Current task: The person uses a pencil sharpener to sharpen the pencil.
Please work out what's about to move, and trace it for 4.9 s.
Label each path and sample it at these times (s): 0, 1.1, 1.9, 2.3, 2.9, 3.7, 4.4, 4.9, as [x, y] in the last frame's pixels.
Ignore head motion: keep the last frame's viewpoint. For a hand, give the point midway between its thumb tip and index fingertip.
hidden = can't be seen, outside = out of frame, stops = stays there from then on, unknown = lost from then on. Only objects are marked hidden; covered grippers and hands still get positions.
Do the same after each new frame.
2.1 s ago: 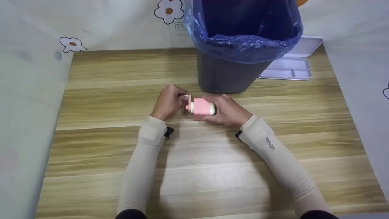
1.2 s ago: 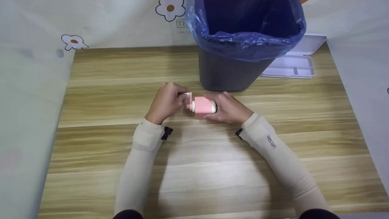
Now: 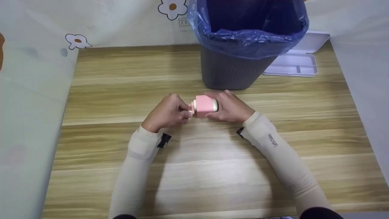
left hand: [189, 118] [190, 121] [186, 106] [187, 98] [189, 102] [189, 121] [188, 116] [188, 113]

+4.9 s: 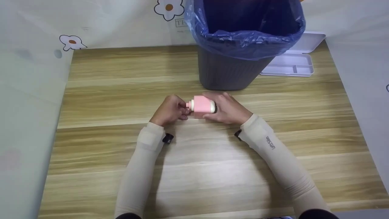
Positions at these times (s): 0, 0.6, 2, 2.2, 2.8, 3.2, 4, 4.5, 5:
left hand: [186, 114] [185, 101] [186, 116] [186, 121] [186, 116] unknown

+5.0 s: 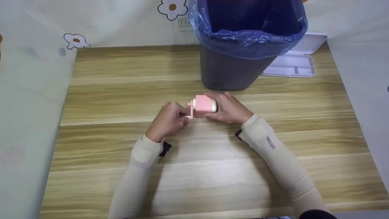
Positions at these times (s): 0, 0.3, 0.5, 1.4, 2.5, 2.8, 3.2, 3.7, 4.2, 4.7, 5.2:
left hand: [186, 122] [186, 120] [187, 114] [188, 99] [187, 121] [187, 116] [186, 105] [186, 97] [188, 102] [188, 117] [188, 122]

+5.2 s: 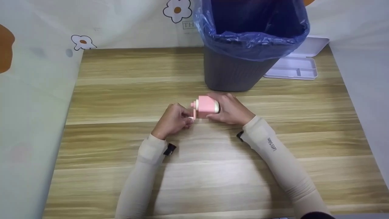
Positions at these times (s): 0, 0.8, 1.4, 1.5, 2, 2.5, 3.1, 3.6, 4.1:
left hand: [191, 122] [190, 111] [190, 95] [190, 95] [192, 106] [190, 121] [190, 117] [188, 105] [189, 95]

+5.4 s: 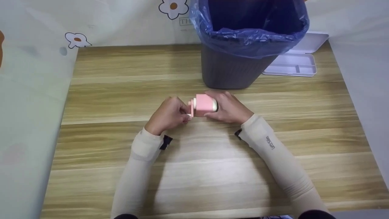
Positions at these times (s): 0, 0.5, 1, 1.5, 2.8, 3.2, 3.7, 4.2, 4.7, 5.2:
left hand: [188, 121] [187, 113] [186, 104] [187, 95] [188, 119] [188, 119] [189, 111] [188, 99] [188, 93] [188, 105]

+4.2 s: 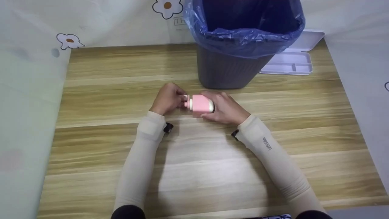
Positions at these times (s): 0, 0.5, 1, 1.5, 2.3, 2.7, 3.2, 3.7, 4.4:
left hand: [184, 100] [184, 94] [184, 106] [184, 119] [185, 114] [183, 103] [183, 94] [184, 100] [184, 116]

